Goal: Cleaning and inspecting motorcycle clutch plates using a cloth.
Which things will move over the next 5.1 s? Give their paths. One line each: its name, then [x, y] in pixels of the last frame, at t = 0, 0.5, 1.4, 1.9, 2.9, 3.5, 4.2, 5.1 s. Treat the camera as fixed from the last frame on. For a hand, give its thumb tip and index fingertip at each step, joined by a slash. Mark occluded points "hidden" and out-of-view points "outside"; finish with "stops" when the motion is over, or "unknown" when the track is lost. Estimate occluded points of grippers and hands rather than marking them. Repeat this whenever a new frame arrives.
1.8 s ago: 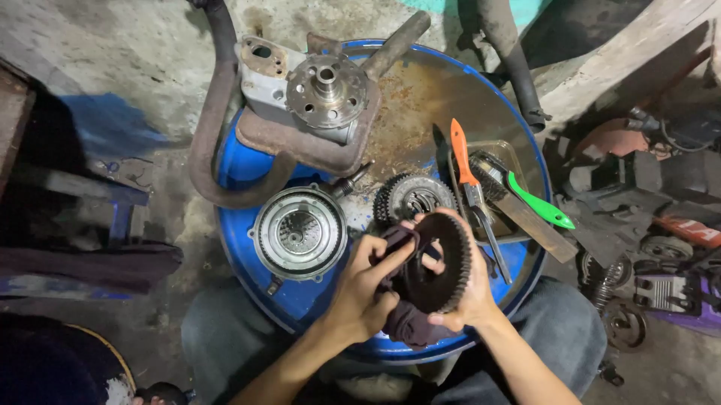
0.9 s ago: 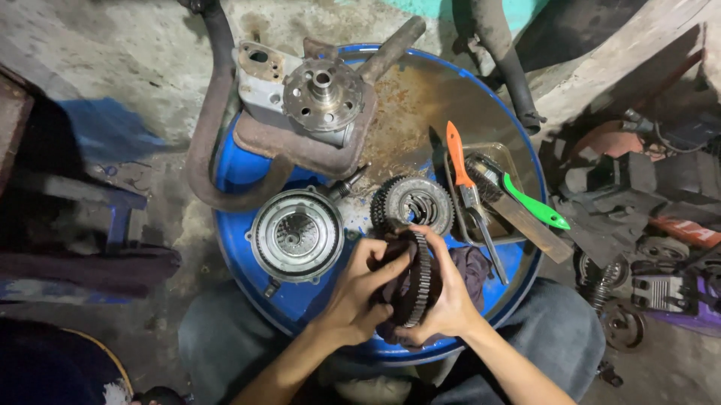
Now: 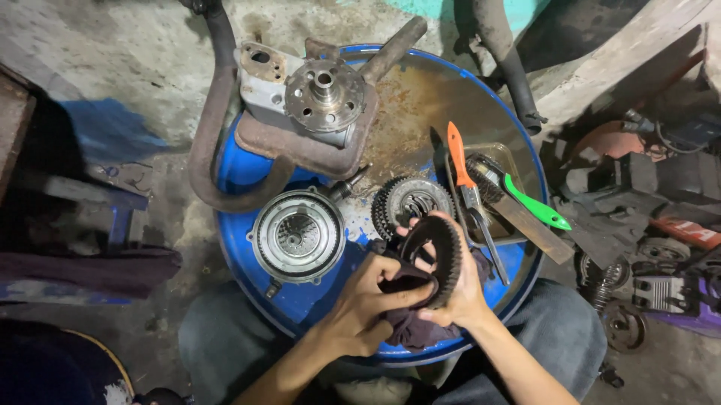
dark toothed ring gear: [434, 261] [422, 272] [412, 272] [433, 259] [422, 278] [450, 257] [449, 259] [426, 271]
dark purple cloth: [415, 308] [398, 298] [412, 301] [403, 304] [395, 289] [415, 312] [399, 299] [390, 306]
left hand: [389, 317]/[429, 288] [385, 282]/[407, 243] [387, 289]/[414, 256] [381, 280]/[407, 253] [383, 289]/[408, 242] [406, 285]/[413, 269] [367, 274]/[397, 253] [389, 270]/[402, 270]
right hand: [426, 316]/[433, 215] [401, 322]/[428, 223] [390, 320]/[420, 225] [410, 309]/[448, 216] [396, 328]/[432, 231] [459, 312]/[456, 206] [453, 312]/[451, 209] [419, 330]/[423, 222]

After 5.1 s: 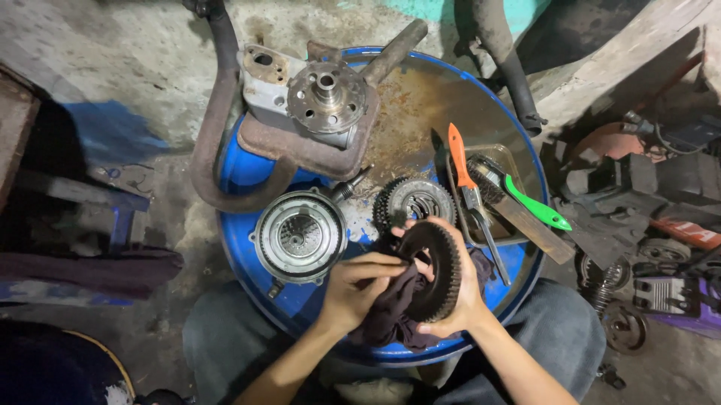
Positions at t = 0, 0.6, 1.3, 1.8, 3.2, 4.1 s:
dark toothed ring gear: [429, 271] [442, 267] [423, 257] [425, 264] [431, 263] [423, 264]
dark purple cloth: [393, 306] [403, 313] [403, 308] [407, 314] stops
left hand: [392, 270]/[405, 270] [396, 275]/[399, 268] [394, 263]/[392, 249] [396, 266]/[387, 237] [406, 273]/[402, 235] [395, 266]/[380, 227]
right hand: [423, 329]/[426, 222] [446, 314]/[436, 248] [454, 241]/[437, 235] [438, 241]/[433, 248] [444, 233]/[452, 261] [437, 247]/[433, 257]

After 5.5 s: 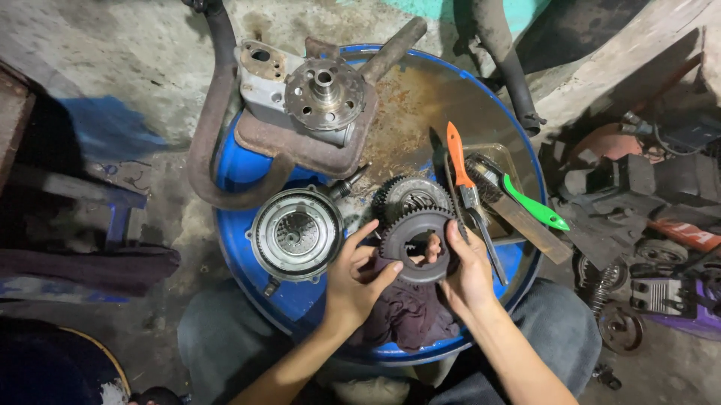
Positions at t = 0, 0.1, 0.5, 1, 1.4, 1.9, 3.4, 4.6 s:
dark toothed ring gear: [420, 245] [421, 245] [418, 275] [426, 254] [418, 271] [425, 255] [419, 266] [432, 249]
left hand: [398, 264]/[377, 222] [402, 266]/[380, 224] [394, 266]/[374, 226] [406, 272]/[390, 228] [393, 267]/[377, 226] [403, 266]/[391, 226] [376, 254]/[376, 273] [401, 273]/[403, 249]
right hand: [449, 224]/[443, 238] [452, 223]/[439, 240] [422, 254]/[413, 254] [463, 225]/[446, 231] [435, 243]/[445, 253] [452, 227]/[462, 252] [444, 234]/[454, 252] [479, 224]/[463, 234]

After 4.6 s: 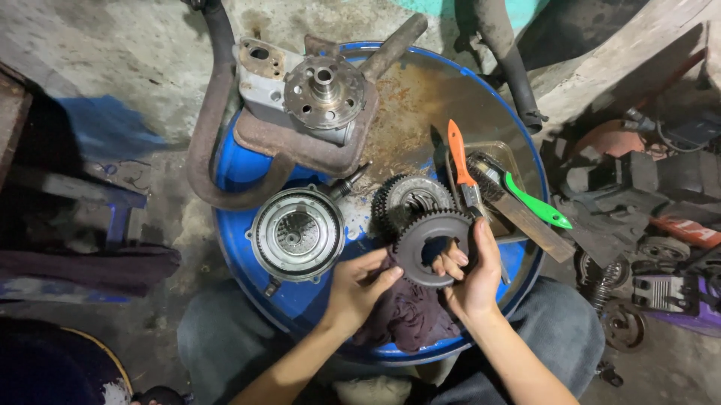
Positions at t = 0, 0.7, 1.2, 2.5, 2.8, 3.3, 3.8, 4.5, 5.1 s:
dark toothed ring gear: [433, 247] [417, 266] [411, 268] [426, 256] [426, 256] [425, 265] [429, 260] [412, 265] [399, 256]
left hand: [402, 272]/[403, 248] [381, 259]/[384, 257] [392, 260]/[386, 255] [405, 268]/[397, 268] [405, 268]/[388, 278] [390, 263]/[370, 282] [345, 264]/[371, 256] [361, 278]/[373, 284] [334, 283]/[352, 285]
right hand: [480, 223]/[464, 233] [449, 242]/[453, 255] [438, 242]/[444, 259] [461, 227]/[465, 249] [458, 225]/[462, 245] [452, 225]/[460, 247] [456, 220]/[462, 242] [441, 230]/[445, 252] [385, 298]/[422, 206]

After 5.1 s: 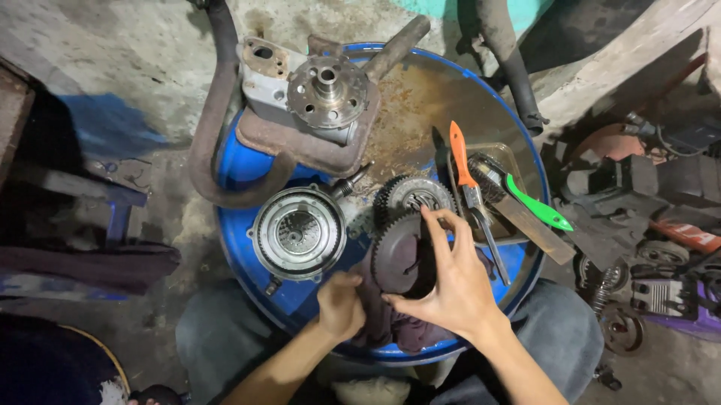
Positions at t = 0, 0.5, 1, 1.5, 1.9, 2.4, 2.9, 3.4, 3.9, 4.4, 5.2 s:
dark toothed ring gear: [401, 256] [423, 277] [440, 268] [431, 278] [432, 277] [418, 277] [410, 285] [424, 269] [425, 270] [417, 282] [428, 268]
dark purple cloth: [397, 317] [400, 305] [391, 299] [404, 283] [409, 282] [406, 283] [405, 303] [409, 285] [407, 283] [409, 293] [410, 280]
left hand: [335, 283]/[354, 285] [398, 281]/[414, 260] [394, 271]/[390, 253] [413, 305]/[417, 270] [411, 305]/[408, 295] [418, 291]/[412, 279] [412, 285]/[416, 279] [411, 302]/[414, 287] [412, 295]/[419, 278] [417, 295]/[423, 271] [407, 302]/[414, 301]
right hand: [387, 298]/[425, 207] [424, 335]/[423, 229] [462, 323]/[439, 219] [443, 331]/[418, 234] [447, 319]/[408, 235] [410, 339]/[431, 228] [418, 334]/[420, 241] [422, 324]/[418, 225] [427, 325]/[417, 228] [415, 334]/[431, 235] [424, 320]/[413, 226]

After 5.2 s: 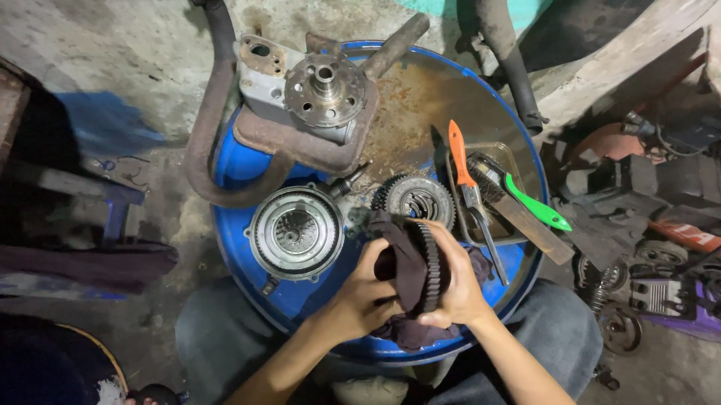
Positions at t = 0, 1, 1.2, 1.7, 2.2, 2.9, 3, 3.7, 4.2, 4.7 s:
dark toothed ring gear: [426, 269] [433, 270] [429, 273] [415, 273] [403, 276] [433, 273] [430, 270] [406, 283] [432, 261] [435, 258]
dark purple cloth: [408, 281] [416, 284] [413, 284] [408, 299] [410, 298] [413, 282] [411, 282] [408, 299] [411, 313] [410, 303]
left hand: [404, 303]/[412, 302] [411, 305]/[422, 296] [415, 304]/[424, 287] [401, 289]/[414, 257] [398, 277]/[399, 286] [407, 305]/[422, 307] [407, 292]/[422, 291] [402, 282]/[409, 276] [409, 288]/[414, 286] [399, 283]/[415, 265]
right hand: [421, 321]/[411, 226] [449, 296]/[403, 253] [439, 316]/[409, 228] [399, 325]/[430, 227] [391, 324]/[425, 228] [445, 301]/[407, 259] [431, 313]/[410, 229] [400, 323]/[425, 245] [414, 316]/[441, 219] [434, 303]/[424, 220]

